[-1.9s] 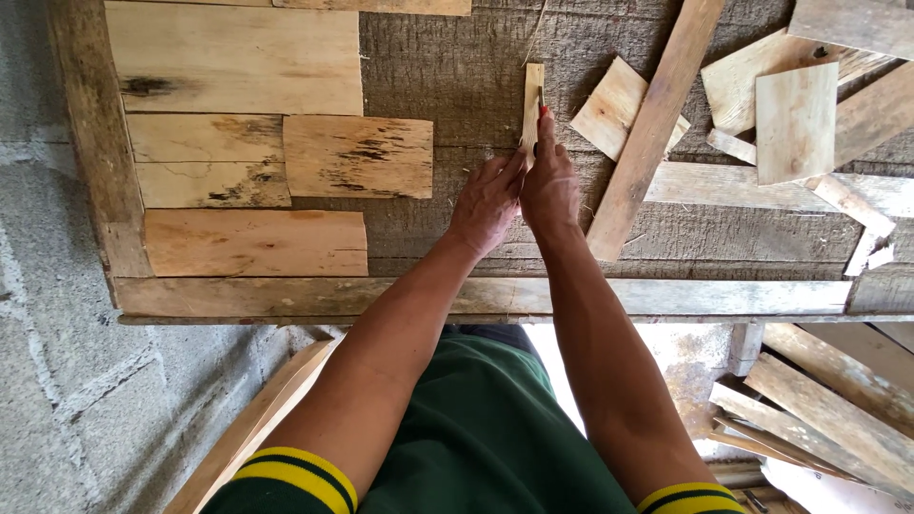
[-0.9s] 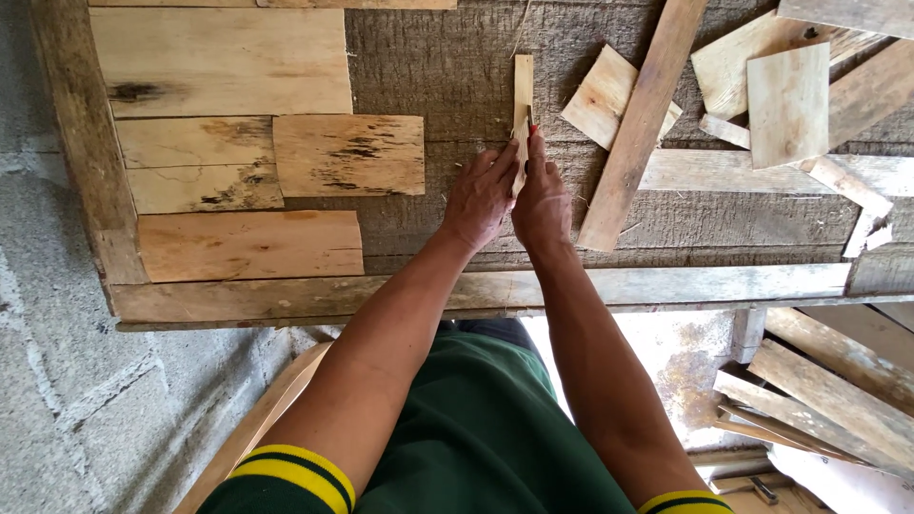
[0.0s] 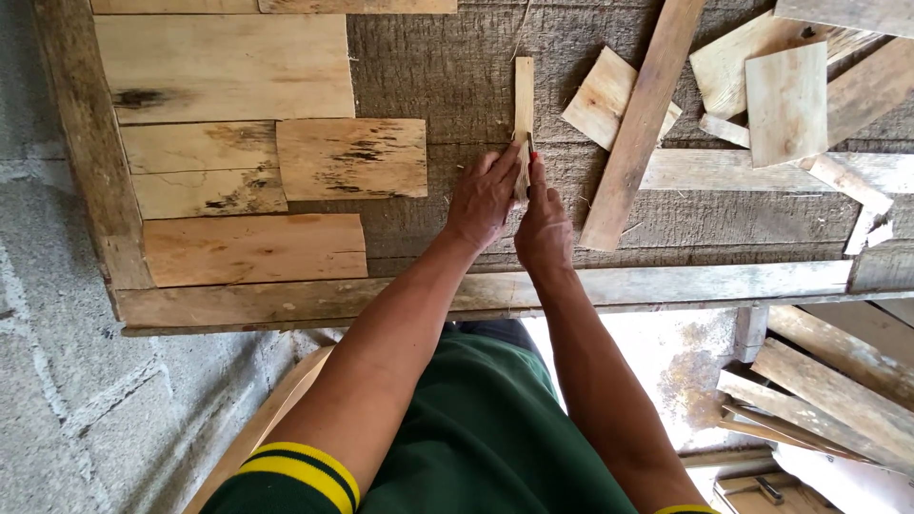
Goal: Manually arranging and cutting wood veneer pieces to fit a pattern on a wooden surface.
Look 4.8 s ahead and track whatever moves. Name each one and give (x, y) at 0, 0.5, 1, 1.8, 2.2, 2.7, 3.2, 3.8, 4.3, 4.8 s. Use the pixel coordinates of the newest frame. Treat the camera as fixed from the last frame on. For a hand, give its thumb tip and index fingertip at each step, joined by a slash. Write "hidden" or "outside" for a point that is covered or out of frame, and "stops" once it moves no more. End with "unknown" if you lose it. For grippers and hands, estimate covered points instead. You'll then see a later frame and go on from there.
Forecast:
red utility knife: (534, 158) (531, 171) (531, 187) (530, 210) (532, 230) (594, 169) (589, 169) (577, 180) stops
narrow pale veneer strip: (523, 123) (518, 125) (521, 127) (521, 127) (524, 126) (524, 120) (534, 135) (382, 214) (305, 205) (321, 201)
left hand: (509, 199)/(517, 159) (500, 186)/(517, 150) (509, 198)/(519, 156) (511, 196)/(515, 153) (519, 200)/(521, 153) (538, 182)/(511, 156) (506, 174)/(509, 169) (358, 223)/(352, 212) (286, 232)/(250, 206) (289, 230)/(263, 200)
right hand: (536, 210)/(545, 156) (536, 226)/(540, 175) (537, 238)/(543, 187) (536, 267)/(542, 212) (536, 285)/(543, 229) (591, 205)/(610, 177) (586, 186)/(604, 162) (432, 224)/(420, 207) (344, 201)/(341, 187) (351, 205)/(352, 195)

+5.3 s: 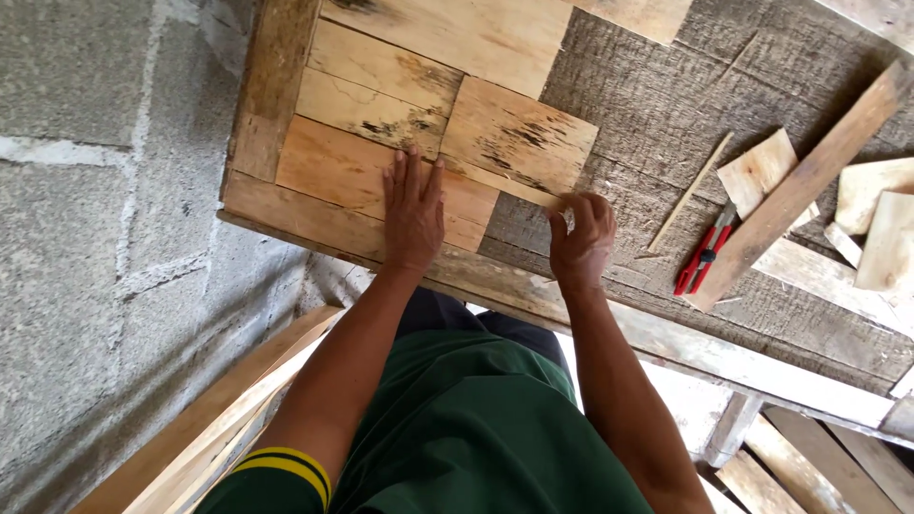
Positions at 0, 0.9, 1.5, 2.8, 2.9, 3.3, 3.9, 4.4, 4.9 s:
narrow pale veneer strip: (501, 183) (512, 184) (514, 182) (519, 182) (520, 179) (523, 179) (545, 176) stops
left hand: (442, 194)/(439, 157) (442, 192)/(441, 156) (441, 193)/(442, 155) (445, 190)/(442, 154) (444, 190)/(441, 153) (445, 190)/(442, 152) (444, 189)/(443, 152) (469, 162)/(471, 118) (470, 165)/(469, 122)
right hand: (547, 209)/(561, 198) (560, 209)/(566, 204) (560, 208)/(566, 206) (563, 205)/(565, 203) (565, 208)/(567, 203) (564, 208)/(565, 187) (466, 200)/(491, 148) (472, 197)/(496, 149) (488, 134)/(516, 86)

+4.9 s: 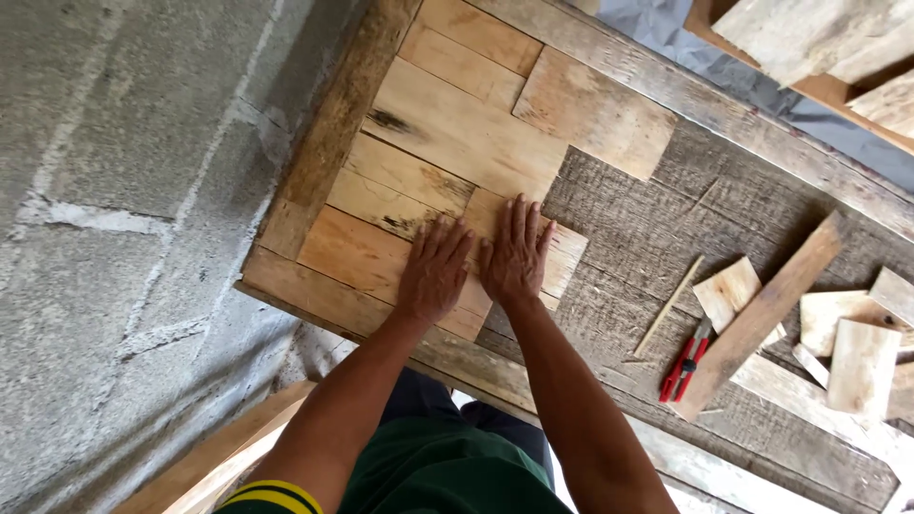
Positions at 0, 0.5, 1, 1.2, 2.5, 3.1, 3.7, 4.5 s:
left hand: (468, 264)/(470, 227) (469, 263)/(471, 228) (470, 262)/(471, 228) (467, 260)/(461, 222) (423, 261)/(390, 214) (424, 257)/(393, 210) (452, 182)/(422, 129) (447, 173)/(420, 127)
right hand: (485, 238)/(512, 200) (481, 235)/(506, 198) (478, 236)/(497, 201) (476, 240)/(497, 203) (478, 243)/(499, 205) (475, 239)/(507, 200) (532, 196)/(574, 167) (528, 195)/(569, 167)

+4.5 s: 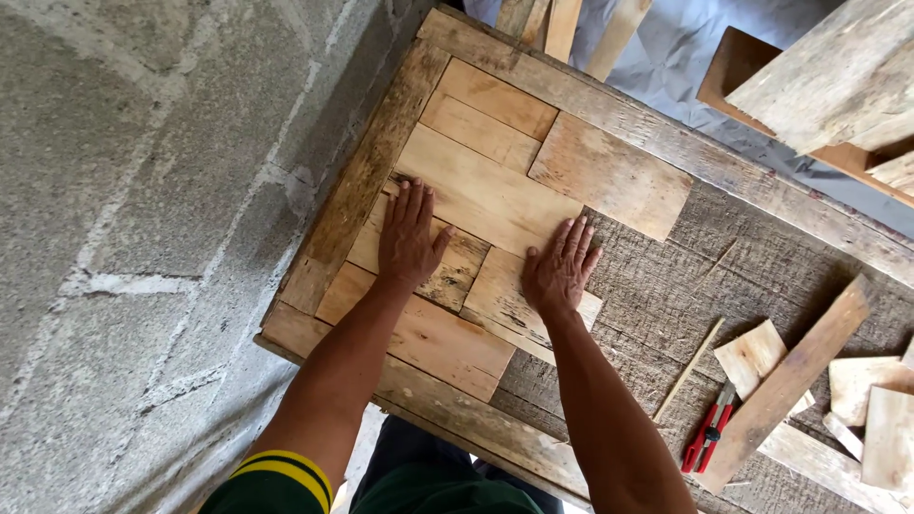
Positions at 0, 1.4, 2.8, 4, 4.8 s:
thin veneer sliver: (687, 368) (687, 368) (674, 378) (789, 494) outside
very thin wood splinter: (715, 263) (715, 263) (715, 263) (702, 287) hidden
left hand: (453, 226)/(427, 183) (452, 224)/(431, 181) (511, 251)/(501, 209) (672, 288)/(668, 275) (695, 490)/(684, 468)
right hand: (532, 246)/(571, 219) (541, 195)/(572, 161) (666, 385)/(677, 385) (754, 511)/(744, 499) (852, 512)/outside

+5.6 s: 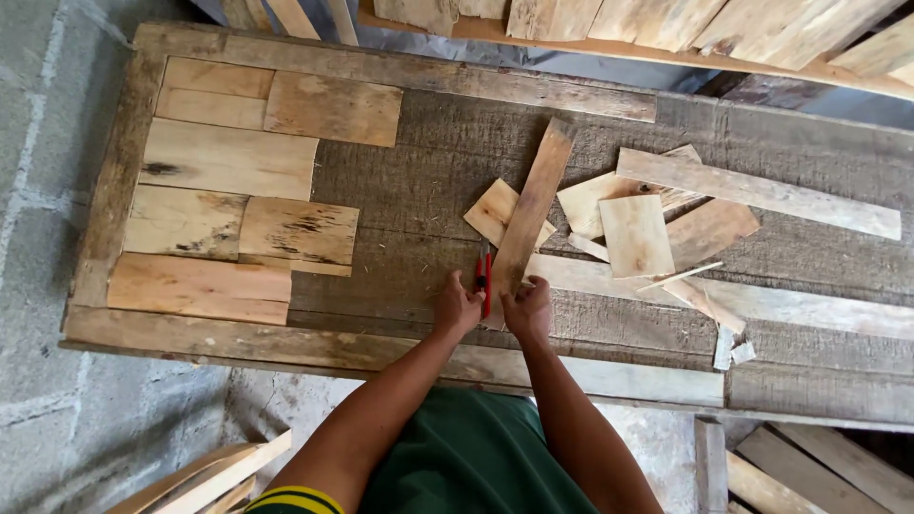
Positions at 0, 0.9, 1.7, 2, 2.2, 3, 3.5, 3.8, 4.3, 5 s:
red utility knife: (484, 281) (629, 296) (740, 227) (714, 185) stops
long brown wood slat: (528, 221) (639, 231) (777, 242) (770, 233) stops
small stained veneer piece: (500, 214) (500, 214) (500, 214) (500, 214) (500, 214) (532, 239) (572, 243) (555, 272) stops
large veneer piece with dark knot: (621, 187) (621, 187) (621, 187) (621, 187) (621, 187) (621, 184) (650, 177) (653, 169) (659, 158) (565, 231)
very long whitish wood slat: (757, 303) (757, 303) (756, 292) (766, 290) (799, 293) stops
left hand: (483, 292)/(456, 269) (513, 310)/(506, 297) (528, 271)/(507, 252) (554, 274)/(532, 257) (588, 286)/(569, 266) (521, 263)/(509, 234) (557, 318)/(553, 274) (558, 323)/(551, 287) (557, 309)/(543, 280) (470, 249)/(472, 241)
right hand: (504, 292)/(535, 277) (620, 319)/(619, 309) (710, 243)/(705, 244) (682, 243)/(690, 232) (670, 265)/(688, 252) (582, 213)/(563, 183) (592, 188)/(588, 181) (611, 174)/(599, 170) (671, 159)/(664, 162) (634, 265)/(661, 247)

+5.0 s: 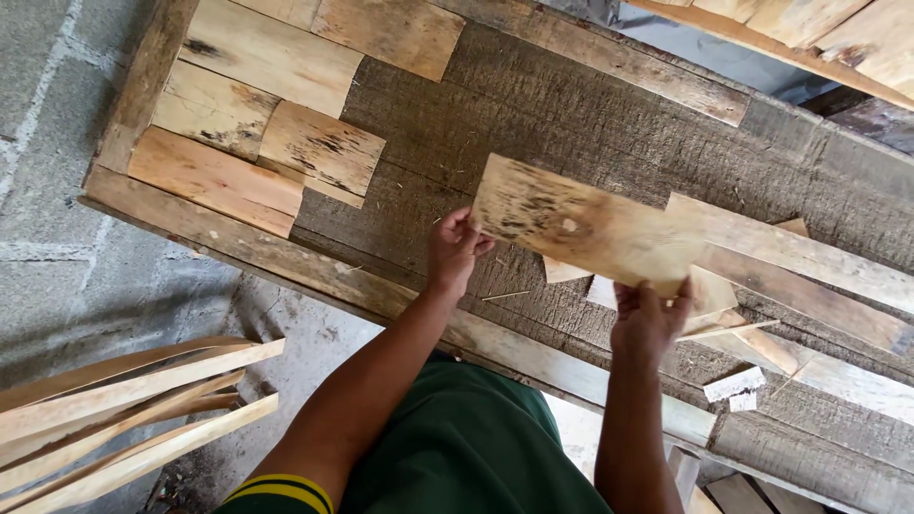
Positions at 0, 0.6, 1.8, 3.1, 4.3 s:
pale rectangular veneer piece: (707, 294) (707, 294) (707, 294) (709, 326) (507, 236)
large veneer piece with dark knot: (587, 226) (532, 219) (516, 210) (599, 188) (632, 200)
left hand: (478, 217)/(483, 209) (432, 211)/(435, 207) (426, 205)/(424, 198) (509, 201)/(508, 200) (464, 241)/(459, 225)
right hand: (650, 283)/(687, 272) (617, 276)/(617, 266) (687, 352)/(701, 345) (715, 373)/(727, 355) (634, 298)/(653, 261)

